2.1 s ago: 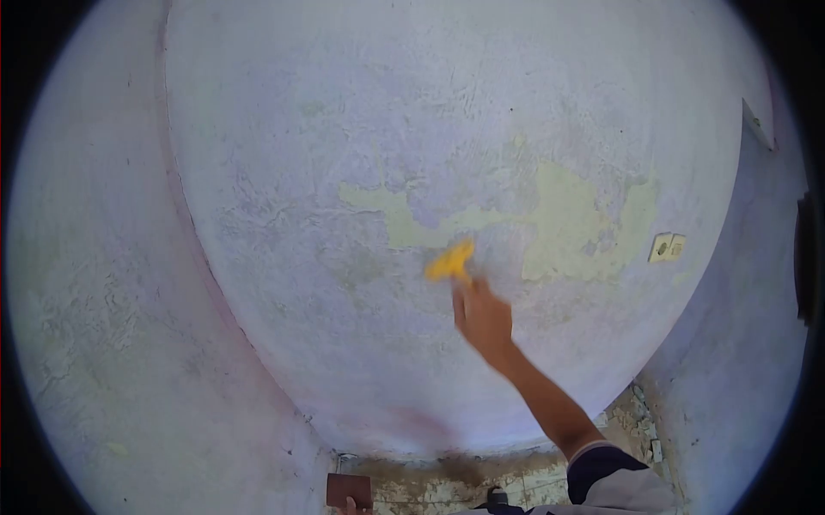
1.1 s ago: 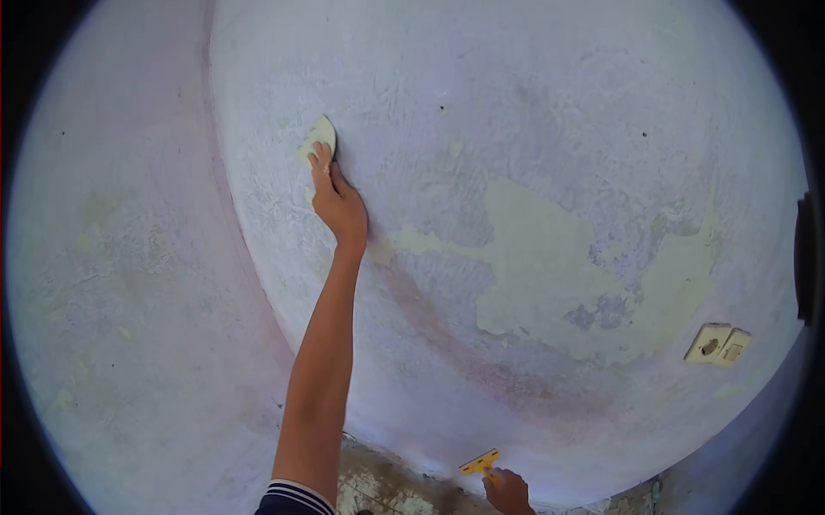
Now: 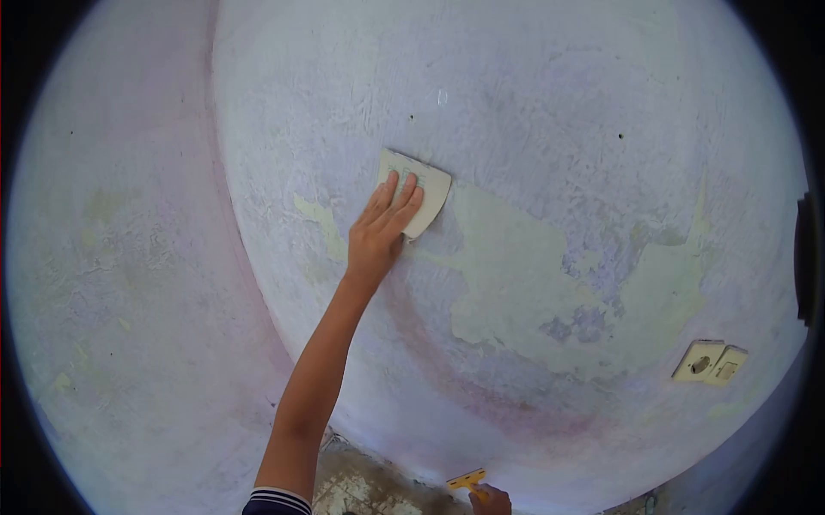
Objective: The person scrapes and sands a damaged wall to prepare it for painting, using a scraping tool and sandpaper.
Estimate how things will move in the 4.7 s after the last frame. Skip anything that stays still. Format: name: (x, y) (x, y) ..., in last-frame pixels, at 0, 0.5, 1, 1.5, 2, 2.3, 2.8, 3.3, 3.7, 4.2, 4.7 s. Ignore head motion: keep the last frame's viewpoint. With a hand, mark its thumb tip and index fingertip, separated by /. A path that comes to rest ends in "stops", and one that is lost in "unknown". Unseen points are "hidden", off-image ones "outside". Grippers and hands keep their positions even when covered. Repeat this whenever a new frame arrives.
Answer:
yellow T-shaped scraper: (470, 484) (465, 477) (460, 393) (429, 357) (418, 354) (412, 334) (385, 288) (378, 274) (406, 358) (403, 387) (464, 449)
brown sandpaper sheet with pale backing: (412, 193) (314, 259) (328, 508) (298, 475) (303, 450) (300, 444) (285, 445) (264, 445) (278, 453) (297, 451) (343, 436)
left hand: (373, 194)/(377, 166) (318, 276)/(317, 259) (336, 512)/(330, 511) (297, 472)/(293, 469) (299, 448)/(298, 444) (295, 442)/(297, 438) (279, 445)/(281, 441) (259, 446)/(265, 444) (275, 452)/(277, 449) (292, 452)/(295, 451) (333, 439)/(340, 435)
right hand: (474, 491)/(476, 487) (465, 491)/(470, 479) (460, 420)/(461, 400) (415, 375)/(428, 362) (400, 375)/(417, 364) (398, 357)/(411, 341) (373, 313)/(385, 297) (364, 298)/(380, 283) (390, 374)/(404, 365) (395, 402)/(408, 392) (457, 466)/(480, 455)

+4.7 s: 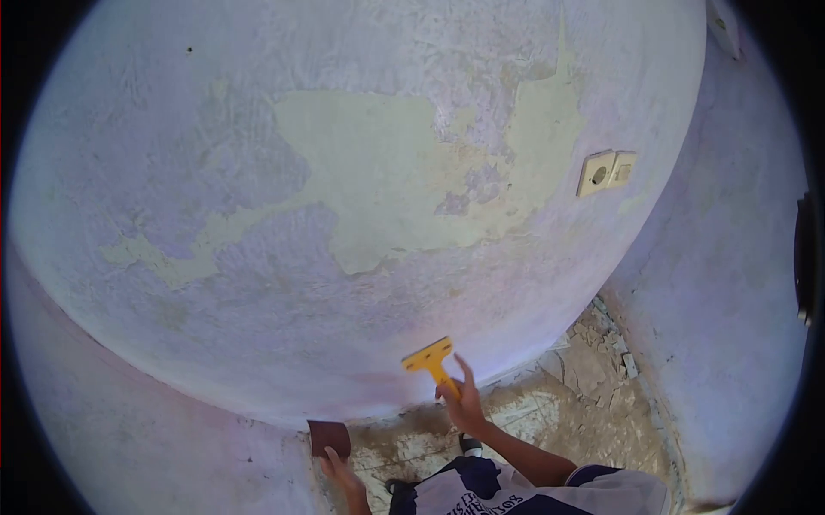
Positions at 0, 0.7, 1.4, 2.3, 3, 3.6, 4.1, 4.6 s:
yellow T-shaped scraper: (434, 366) (441, 291) (425, 291) (425, 285) (444, 299) (443, 285) (435, 275) (432, 279)
brown sandpaper sheet with pale backing: (329, 439) (377, 448) (377, 447) (345, 465) (358, 456) (372, 454) (372, 460) (361, 461)
left hand: (326, 449)/(325, 441) (376, 458)/(372, 450) (373, 456)/(371, 448) (341, 473)/(339, 467) (355, 466)/(352, 459) (369, 463)/(364, 456) (369, 468)/(366, 461) (360, 470)/(360, 464)
right hand: (444, 385)/(451, 360) (448, 307)/(439, 330) (427, 302)/(411, 319) (428, 307)/(421, 316) (445, 313)/(437, 322) (446, 306)/(438, 313) (436, 296)/(431, 303) (432, 303)/(424, 312)

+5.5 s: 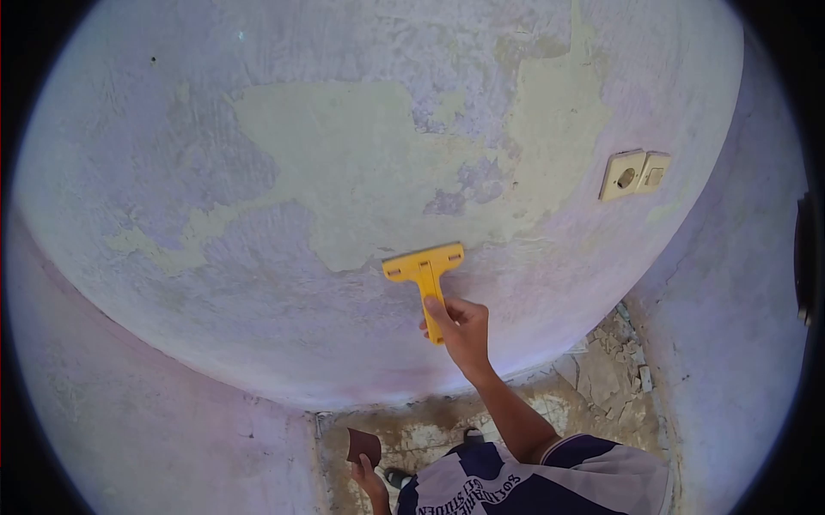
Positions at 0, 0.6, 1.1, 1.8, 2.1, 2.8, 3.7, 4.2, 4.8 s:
yellow T-shaped scraper: (427, 278) (428, 293) (429, 308) (437, 280) (421, 347) (495, 365) (396, 343) (350, 359) (317, 370)
brown sandpaper sheet with pale backing: (363, 448) (375, 437) (363, 450) (349, 459) (381, 418) (404, 323) outside (321, 478) (298, 501)
left hand: (361, 457)/(361, 451) (373, 445)/(373, 437) (360, 458)/(359, 451) (348, 467)/(349, 462) (381, 432)/(381, 425) (397, 336)/(412, 321) outside (319, 479)/(321, 477) (296, 503)/(295, 498)
right hand: (426, 302)/(422, 315) (429, 313)/(424, 331) (426, 317)/(420, 333) (434, 298)/(428, 314) (420, 361)/(426, 375) (495, 379)/(497, 385) (398, 357)/(410, 359) (356, 369)/(371, 368) (319, 381)/(333, 384)

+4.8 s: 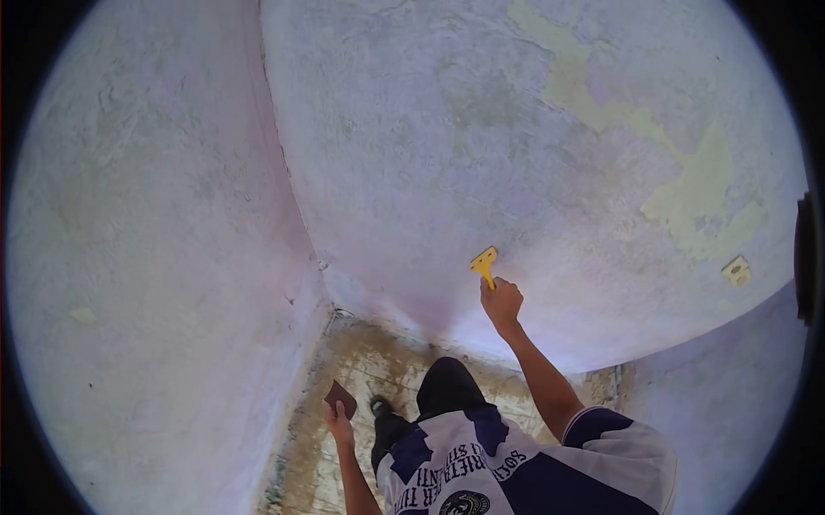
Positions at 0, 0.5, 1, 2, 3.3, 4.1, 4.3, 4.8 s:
yellow T-shaped scraper: (486, 269) (472, 251) (475, 267) (426, 248) (444, 264) (449, 269) (459, 253) (464, 261)
brown sandpaper sheet with pale backing: (340, 400) (339, 409) (330, 396) (319, 319) (352, 312) (374, 323) (369, 328) (359, 325)
left hand: (338, 403)/(335, 395) (335, 409)/(333, 402) (324, 401)/(320, 392) (317, 323)/(318, 319) (349, 314)/(350, 309) (372, 327)/(370, 320) (367, 331)/(366, 325) (355, 327)/(356, 322)
right hand: (483, 280)/(493, 289) (474, 262)/(481, 259) (475, 276)/(477, 282) (423, 248)/(416, 252) (442, 268)/(439, 272) (448, 271)/(448, 275) (457, 256)/(453, 263) (462, 265)/(455, 273)

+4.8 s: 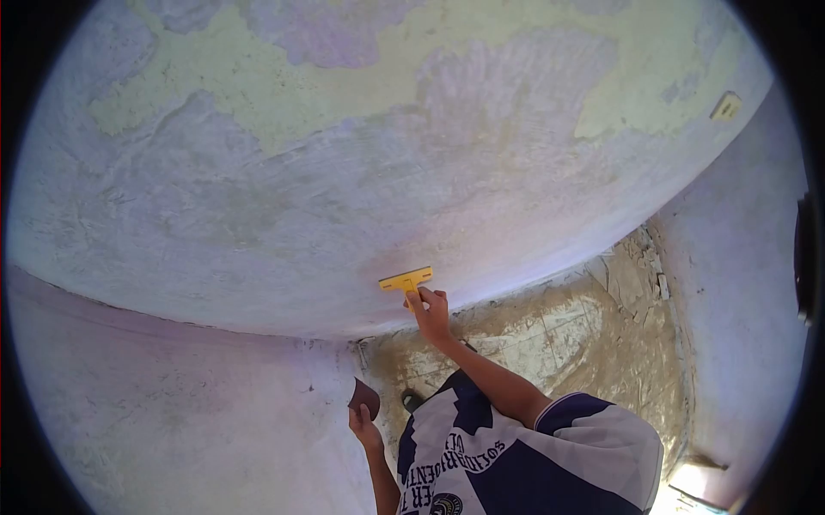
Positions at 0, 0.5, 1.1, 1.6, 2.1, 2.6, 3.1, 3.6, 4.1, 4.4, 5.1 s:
yellow T-shaped scraper: (410, 286) (411, 291) (387, 293) (369, 296) (363, 286) (389, 279) (408, 279) (410, 286) (411, 292) (400, 290) (397, 290)
brown sandpaper sheet with pale backing: (365, 399) (359, 392) (364, 391) (364, 406) (353, 417) (345, 412) (358, 404) (371, 389) (372, 393) (367, 396) (356, 409)
left hand: (363, 404)/(361, 396) (358, 400)/(356, 391) (364, 397)/(361, 388) (364, 413)/(360, 405) (352, 423)/(349, 415) (344, 418)/(341, 409) (356, 410)/(354, 402) (370, 395)/(366, 386) (369, 398)/(367, 390) (365, 403)/(362, 394) (354, 414)/(353, 406)
right hand: (410, 294)/(409, 303) (411, 296)/(408, 305) (389, 300)/(394, 304) (369, 302)/(371, 304) (363, 295)/(364, 295) (392, 291)/(390, 294) (408, 284)/(402, 288) (411, 289)/(408, 295) (411, 297)/(410, 304) (400, 303)/(405, 308) (397, 302)/(400, 309)

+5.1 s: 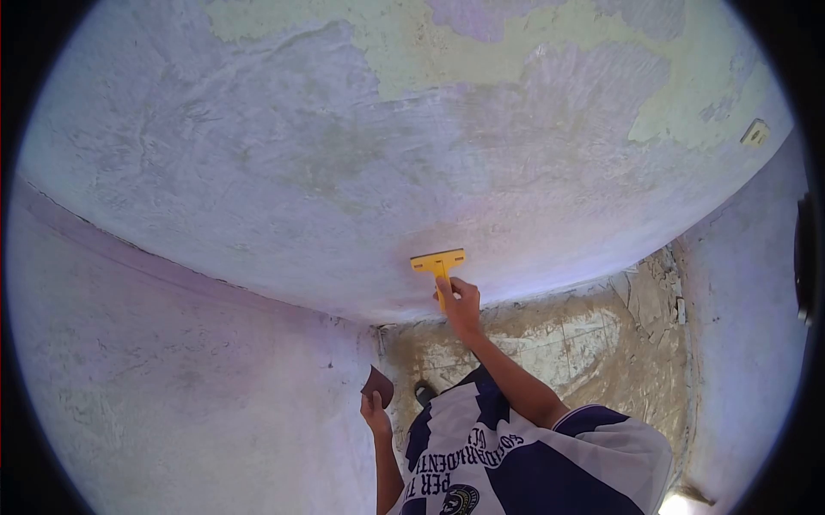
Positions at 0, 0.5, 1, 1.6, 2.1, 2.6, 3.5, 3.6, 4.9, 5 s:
yellow T-shaped scraper: (440, 270) (425, 265) (408, 267) (409, 279) (435, 276) (446, 270) (443, 266) (444, 268) (447, 325) (447, 328)
brown sandpaper sheet with pale backing: (378, 388) (378, 385) (367, 398) (353, 401) (357, 393) (376, 383) (387, 381) (386, 380) (452, 269) (441, 254)
left hand: (375, 392)/(374, 385) (376, 391)/(374, 383) (367, 402)/(362, 395) (351, 407)/(347, 399) (355, 397)/(353, 388) (374, 389)/(371, 381) (384, 387)/(379, 377) (383, 387)/(380, 378) (434, 269)/(441, 260) (422, 258)/(434, 251)
right hand: (439, 282)/(439, 289) (426, 271)/(428, 279) (408, 274)/(410, 279) (408, 285)/(409, 296) (435, 281)/(432, 288) (446, 275)/(441, 286) (444, 270)/(442, 280) (445, 276)/(442, 286) (451, 327)/(462, 337) (452, 331)/(463, 341)

